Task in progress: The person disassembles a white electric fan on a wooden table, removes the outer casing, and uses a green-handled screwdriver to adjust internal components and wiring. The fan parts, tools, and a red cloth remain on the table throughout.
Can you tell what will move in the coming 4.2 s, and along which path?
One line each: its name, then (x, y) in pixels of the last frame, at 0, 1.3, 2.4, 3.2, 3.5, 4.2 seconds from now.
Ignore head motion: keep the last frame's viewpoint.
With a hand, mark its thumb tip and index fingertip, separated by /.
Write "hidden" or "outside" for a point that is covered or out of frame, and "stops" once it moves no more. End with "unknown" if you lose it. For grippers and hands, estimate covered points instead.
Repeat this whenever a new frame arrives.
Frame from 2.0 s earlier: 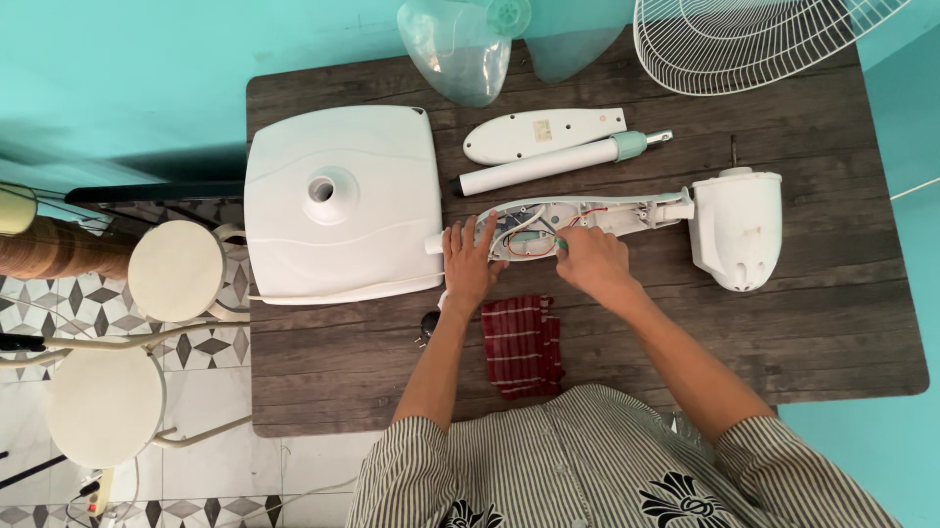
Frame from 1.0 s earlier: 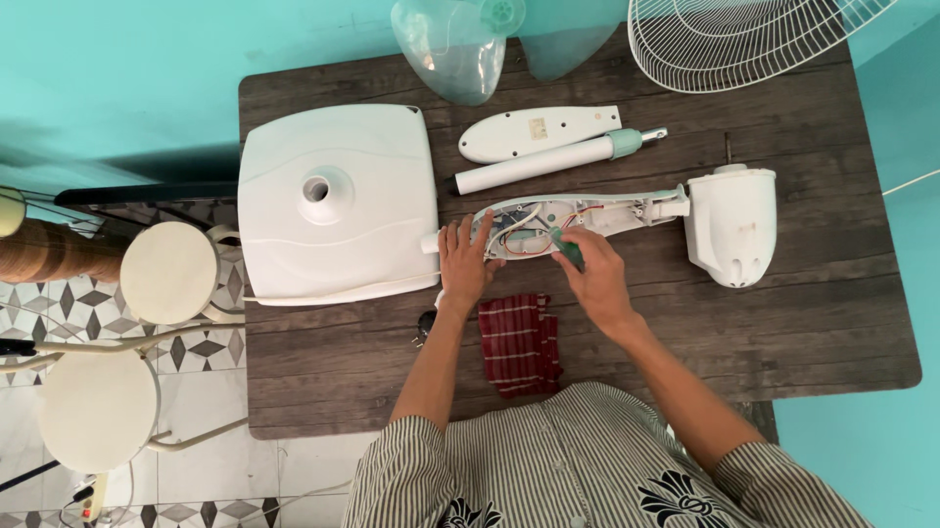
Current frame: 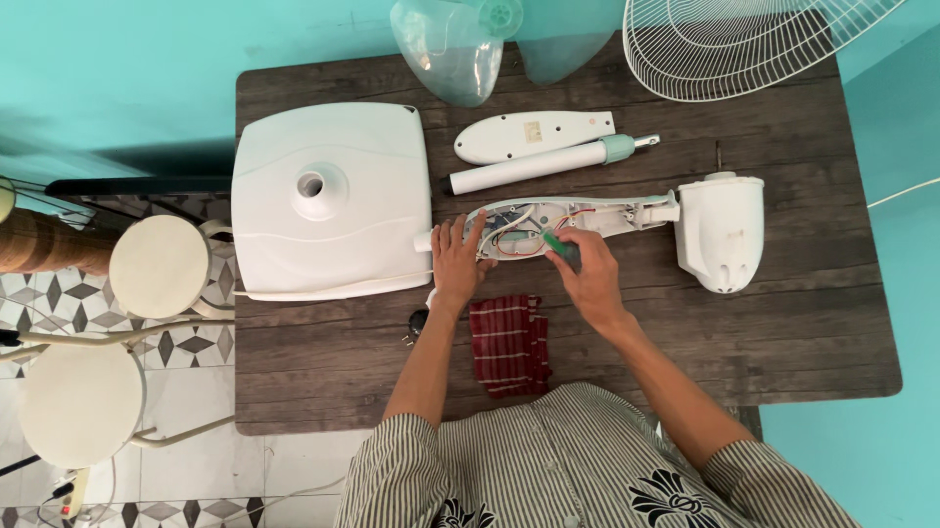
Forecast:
right hand: (548, 253)/(564, 235) (562, 262)/(565, 237) (552, 264)/(564, 245) (558, 264)/(560, 244) (553, 263)/(559, 248) (566, 268)/(561, 244)

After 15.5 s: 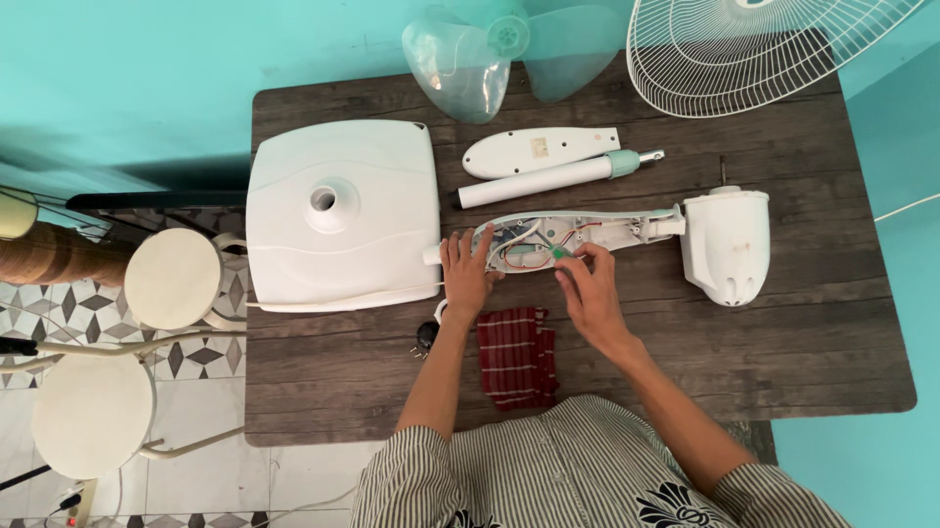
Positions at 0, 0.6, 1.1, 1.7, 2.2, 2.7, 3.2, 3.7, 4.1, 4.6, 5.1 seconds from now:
right hand: (558, 278)/(559, 262) (566, 278)/(560, 258) (557, 275)/(558, 256) (572, 279)/(563, 255) (560, 276)/(560, 258) (567, 279)/(565, 256) (563, 277)/(562, 256) (575, 280)/(565, 256) (559, 276)/(563, 259) (567, 277)/(567, 252) (578, 280)/(565, 260)

